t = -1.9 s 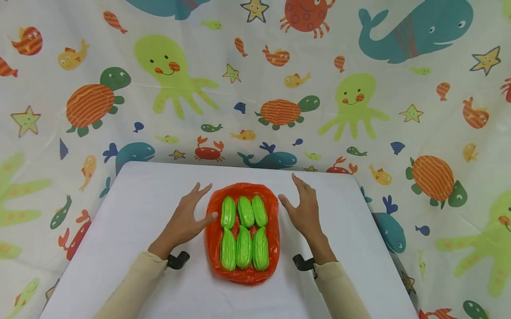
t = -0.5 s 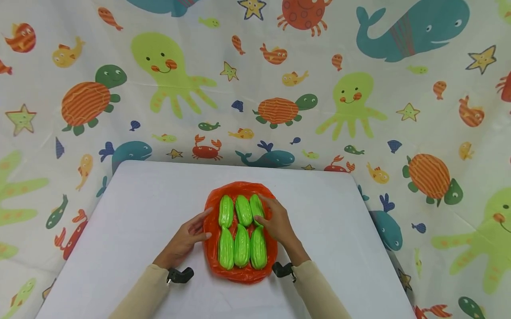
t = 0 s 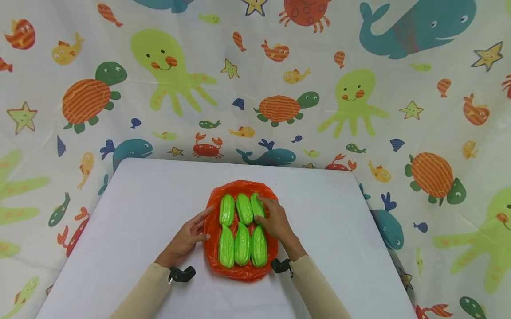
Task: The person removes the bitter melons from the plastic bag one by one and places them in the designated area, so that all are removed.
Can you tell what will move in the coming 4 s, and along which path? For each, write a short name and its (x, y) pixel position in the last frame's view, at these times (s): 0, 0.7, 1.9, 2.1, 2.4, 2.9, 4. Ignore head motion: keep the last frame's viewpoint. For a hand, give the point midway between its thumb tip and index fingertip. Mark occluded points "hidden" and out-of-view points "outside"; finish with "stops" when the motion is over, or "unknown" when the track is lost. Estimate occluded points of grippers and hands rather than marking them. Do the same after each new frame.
short green bitter melon: (257, 207) (258, 206) (287, 197) (291, 198) (294, 201) stops
right hand: (251, 207) (253, 207) (282, 200) (287, 200) (290, 202) (290, 204) (263, 199)

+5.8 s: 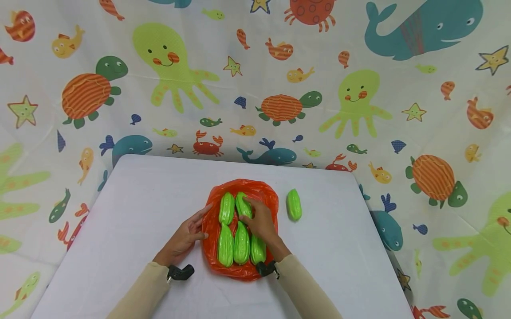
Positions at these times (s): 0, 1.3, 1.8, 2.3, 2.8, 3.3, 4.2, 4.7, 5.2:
short green bitter melon: (244, 206) (262, 198) (276, 196) (293, 197) (305, 198) (315, 199) (320, 205) stops
right hand: (237, 207) (256, 199) (270, 197) (287, 198) (300, 199) (311, 200) (318, 205) (318, 200) (302, 203)

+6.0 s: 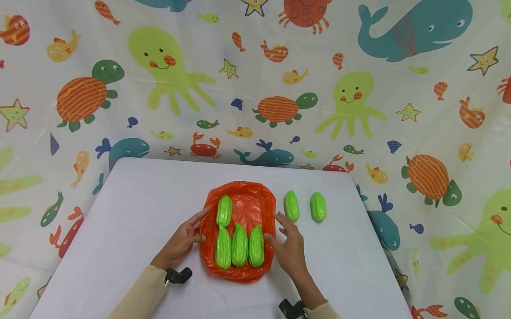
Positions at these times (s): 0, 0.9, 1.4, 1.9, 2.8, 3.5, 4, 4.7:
long green bitter melon: (256, 246) (256, 245) (259, 244) (263, 239) (287, 239) (295, 243) stops
right hand: (264, 224) (246, 246) (248, 247) (254, 241) (279, 241) (287, 246) (288, 244) (264, 238)

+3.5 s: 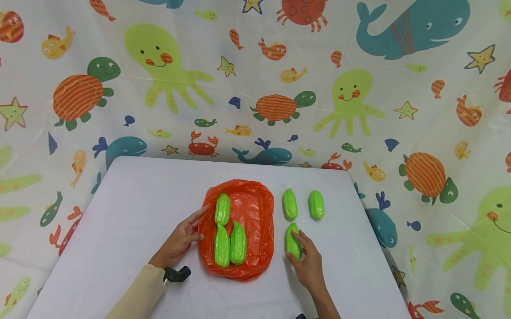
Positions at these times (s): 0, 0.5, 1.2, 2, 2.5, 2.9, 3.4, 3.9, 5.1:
long green bitter melon: (238, 244) (238, 244) (238, 244) (238, 244) (236, 243) (243, 237) (258, 234) (280, 231) (326, 231)
right hand: (286, 244) (286, 242) (262, 236) (232, 242) (227, 245) (235, 240) (250, 236) (273, 235) (321, 235)

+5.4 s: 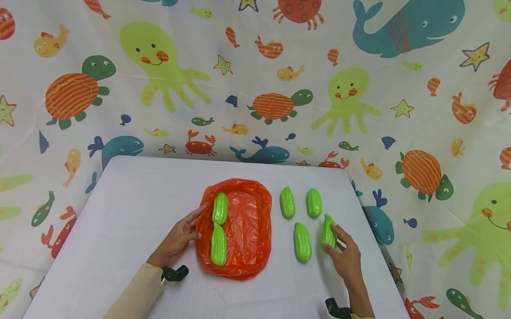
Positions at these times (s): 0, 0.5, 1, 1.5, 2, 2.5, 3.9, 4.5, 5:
long green bitter melon: (329, 233) (326, 238) (319, 238) stops
long green bitter melon: (219, 245) (219, 245) (219, 245) (219, 245) (219, 245) (219, 243) (237, 227) (265, 217) (290, 210)
right hand: (325, 236) (323, 241) (318, 230) (280, 229) (241, 237) (214, 244) (229, 230) (259, 218) (285, 212)

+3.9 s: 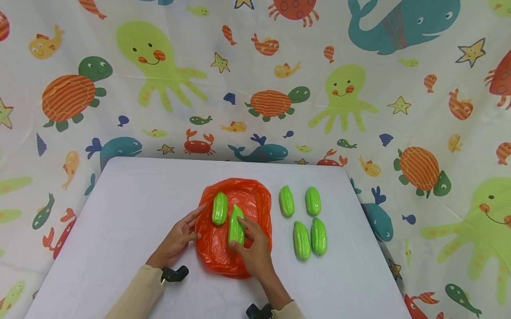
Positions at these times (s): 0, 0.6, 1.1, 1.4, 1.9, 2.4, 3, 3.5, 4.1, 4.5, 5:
long green bitter melon: (236, 227) (264, 216) (289, 208) (301, 206) (320, 202) (331, 200) (336, 199) stops
right hand: (229, 230) (259, 217) (284, 211) (296, 209) (317, 204) (329, 201) (334, 199) (335, 199) (335, 193) (321, 184) (286, 188)

